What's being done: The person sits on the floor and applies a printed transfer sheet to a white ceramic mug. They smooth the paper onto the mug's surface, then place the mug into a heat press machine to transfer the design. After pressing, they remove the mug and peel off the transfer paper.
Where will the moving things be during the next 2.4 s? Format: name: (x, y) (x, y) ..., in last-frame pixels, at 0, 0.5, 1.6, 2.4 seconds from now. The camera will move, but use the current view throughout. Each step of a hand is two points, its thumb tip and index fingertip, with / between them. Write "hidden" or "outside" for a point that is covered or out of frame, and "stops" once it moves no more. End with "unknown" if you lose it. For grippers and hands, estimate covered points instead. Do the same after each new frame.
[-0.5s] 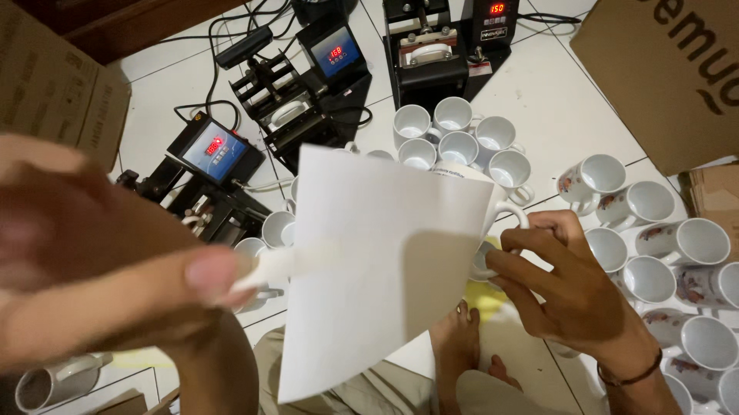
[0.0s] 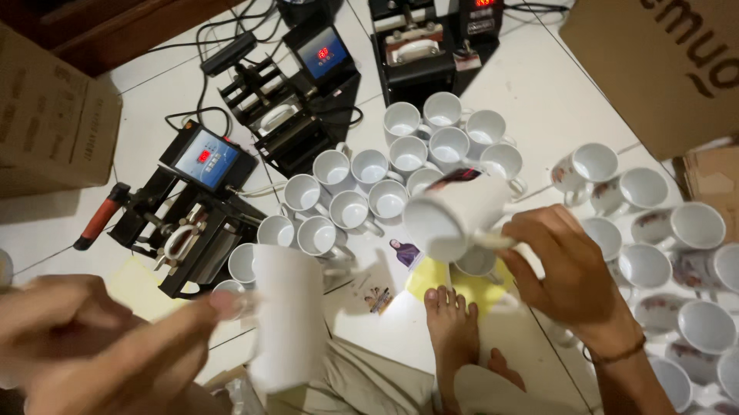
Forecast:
white printed ceramic mug: (454, 214) (536, 306) outside outside
white transfer paper sheet: (289, 316) (436, 301) (620, 399) (612, 376)
left hand: (171, 312)/(236, 279) (398, 302)/(395, 298) (585, 384)/(593, 383) (586, 387)/(586, 378)
right hand: (501, 254)/(506, 243) (531, 339)/(539, 356) outside (603, 406)/(639, 361)

